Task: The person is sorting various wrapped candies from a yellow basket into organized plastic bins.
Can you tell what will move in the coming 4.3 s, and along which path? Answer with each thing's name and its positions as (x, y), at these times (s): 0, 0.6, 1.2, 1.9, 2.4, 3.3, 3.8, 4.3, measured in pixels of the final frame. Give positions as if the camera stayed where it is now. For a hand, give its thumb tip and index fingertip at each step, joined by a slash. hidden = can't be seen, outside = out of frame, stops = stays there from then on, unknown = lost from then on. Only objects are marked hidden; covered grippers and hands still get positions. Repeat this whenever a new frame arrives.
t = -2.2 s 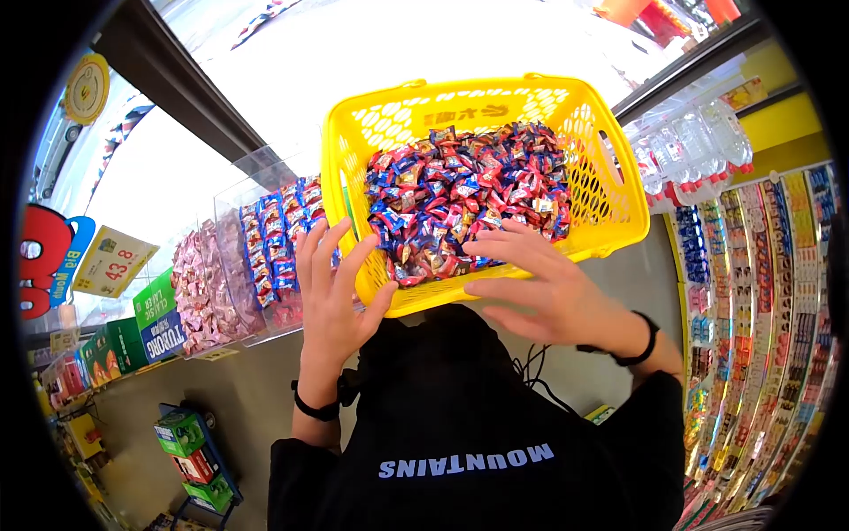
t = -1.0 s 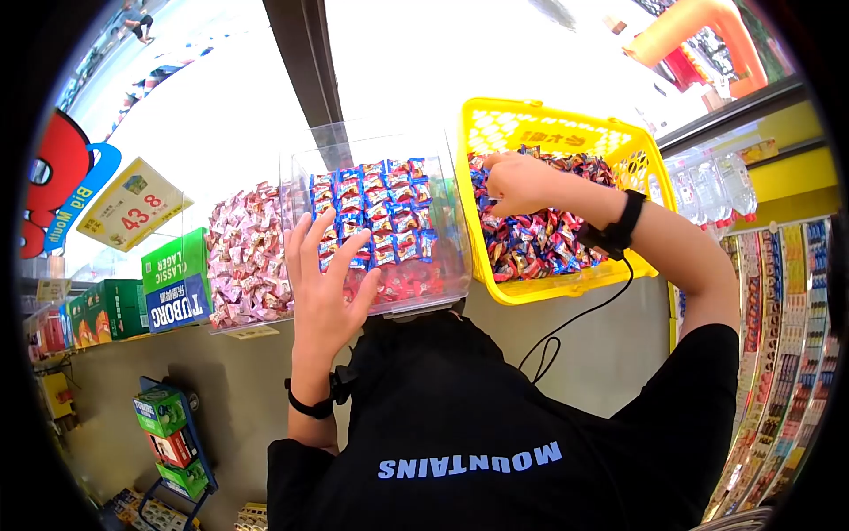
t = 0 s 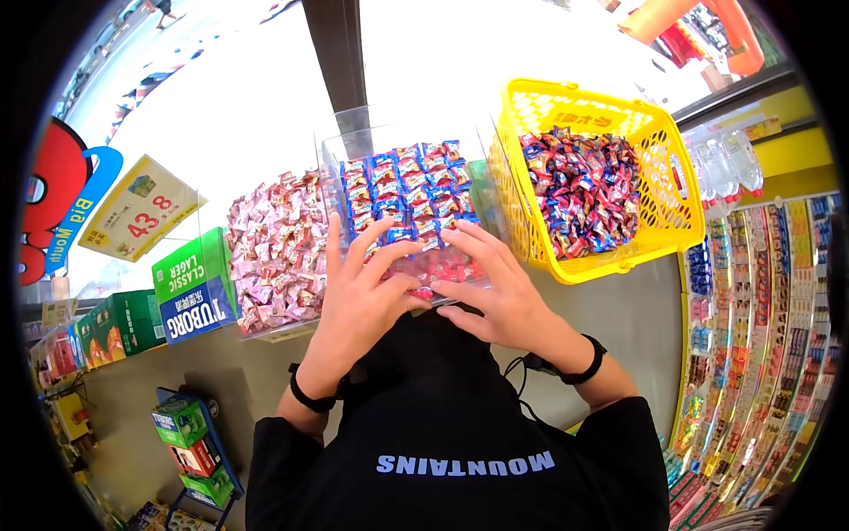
blue and red wrapped candy: (423, 295) (415, 266) (402, 266) stops
left hand: (422, 303)/(410, 287) (375, 261)/(377, 235) (364, 259)/(375, 220) (367, 258)/(375, 218) (373, 261)/(379, 222) (557, 228)/(581, 191) (666, 151)/(681, 136) (610, 183)/(611, 175)
right hand: (448, 309)/(440, 288) (427, 273)/(429, 262) (404, 300)/(417, 280) (382, 304)/(397, 287) (412, 323)/(411, 267) (610, 288)/(620, 237) (664, 231)/(671, 209) (663, 229)/(669, 211)

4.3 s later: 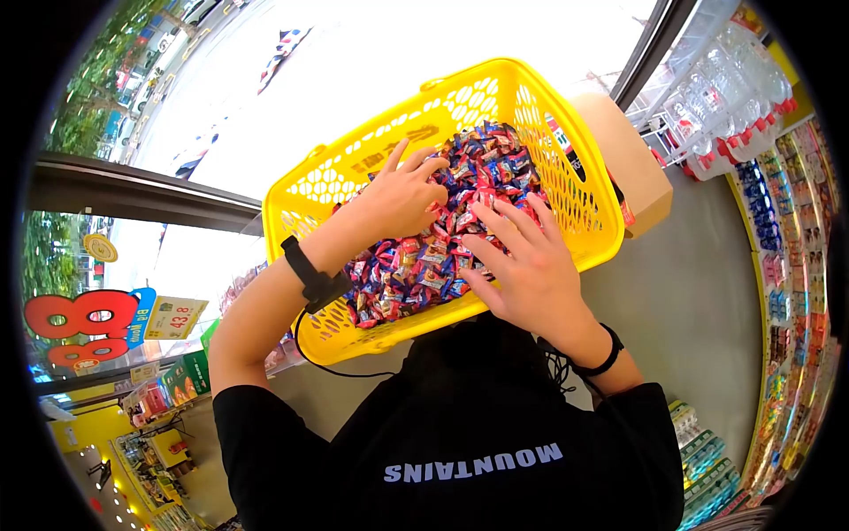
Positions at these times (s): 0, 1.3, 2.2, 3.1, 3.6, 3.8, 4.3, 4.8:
red and blue wrapped candy: hidden (428, 240) (292, 373) (283, 351) (306, 329) stops
left hand: (434, 214)/(436, 201) (411, 249)/(408, 243) (282, 369)/(271, 370) (279, 354)/(272, 354) (250, 333)/(240, 326) stops
right hand: (470, 273)/(474, 242) (464, 286)/(469, 240) (299, 381)/(290, 363) (294, 351)/(287, 344) (312, 330)/(315, 324) (315, 333)/(317, 327) (315, 330)/(287, 310) (308, 315)/(289, 301)

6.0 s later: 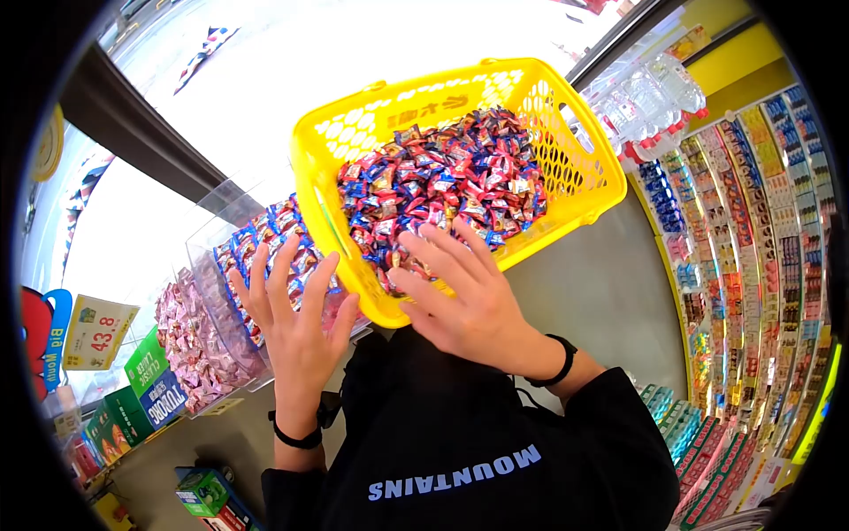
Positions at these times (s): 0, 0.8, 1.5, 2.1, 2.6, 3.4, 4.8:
red and blue wrapped candy: hidden hidden hidden (497, 232) (337, 324) (322, 312) hidden
left hand: (346, 297)/(332, 260) (541, 137)/(560, 113) (470, 232)/(473, 219) (493, 238)/(501, 215) (335, 333)/(327, 315) (321, 319)/(307, 309) (317, 318)/(308, 304)
right hand: (415, 304)/(399, 274) (562, 159)/(566, 145) (557, 165)/(562, 152) (500, 247)/(506, 215) (354, 326)/(350, 316) (337, 319)/(336, 307) (336, 299)/(333, 275)

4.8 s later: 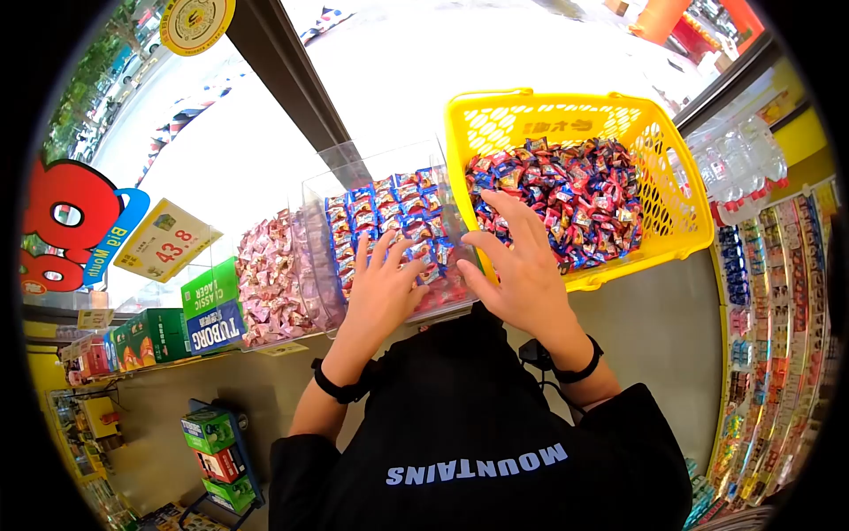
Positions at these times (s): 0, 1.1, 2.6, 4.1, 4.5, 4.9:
blue and red wrapped candy: hidden (549, 169) (448, 285) stops
left hand: (423, 286)/(419, 270) (426, 286)/(422, 278) (444, 297)/(436, 281) (428, 284)/(435, 278) (428, 279)/(440, 258) (435, 283)/(448, 260)
right hand: (466, 264)/(472, 240) (542, 189)/(545, 173) (463, 285)/(464, 272) (463, 278)/(454, 253) stops

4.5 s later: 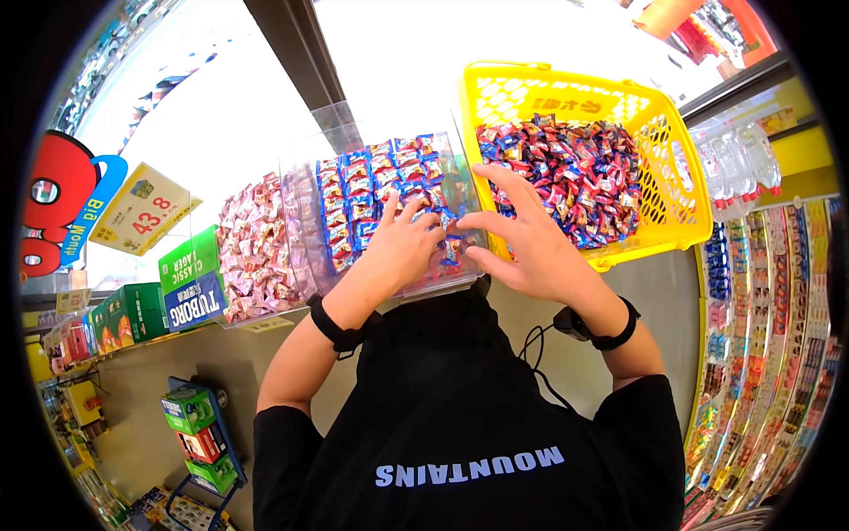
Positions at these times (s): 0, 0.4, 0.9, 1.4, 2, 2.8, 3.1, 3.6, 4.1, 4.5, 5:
red and blue wrapped candy: hidden hidden hidden hidden hidden hidden hidden hidden (587, 181) (556, 230) (523, 238)
left hand: (427, 250)/(439, 229) (433, 255)/(447, 231) (434, 248)/(446, 222) (415, 267)/(431, 247) (439, 254)/(456, 223) (517, 200)/(521, 173) (532, 209)/(539, 181) (548, 212)/(550, 186) (557, 213)/(553, 185) (548, 244)/(548, 218) (506, 249)/(503, 232)
right hand: (473, 252)/(467, 224) (472, 253)/(466, 224) (474, 250)/(470, 224) (474, 251)/(469, 224) (474, 249)/(468, 222) (618, 314)/(614, 287) (660, 282)/(656, 259) (600, 212)/(594, 194) (593, 194)/(599, 184) (559, 242)/(565, 214) (530, 247)/(531, 227)

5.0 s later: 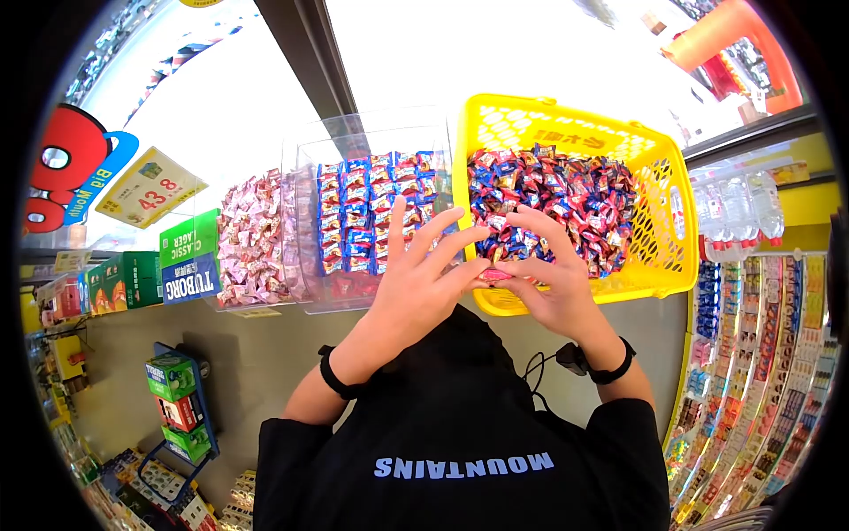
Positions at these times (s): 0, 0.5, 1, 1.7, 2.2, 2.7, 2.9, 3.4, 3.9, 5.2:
red and blue wrapped candy: (495, 275) (486, 270) (465, 288) (340, 279) hidden hidden hidden hidden hidden hidden
left hand: (478, 282)/(477, 267) (471, 279)/(467, 268) (458, 297)/(449, 290) (318, 238)/(313, 209) (324, 243)/(319, 213) (323, 243)/(320, 212) (321, 242)/(316, 209) (391, 269)/(392, 226) (531, 263)/(533, 222) (530, 263)/(534, 223)
right hand: (500, 284)/(502, 266) (498, 284)/(503, 260) (489, 299)/(486, 279) (351, 287)/(349, 274) (333, 270)/(323, 246) (330, 267)/(324, 250) (331, 272)/(328, 254) (443, 324)/(439, 299) (580, 336)/(585, 310) (564, 212)/(559, 196)

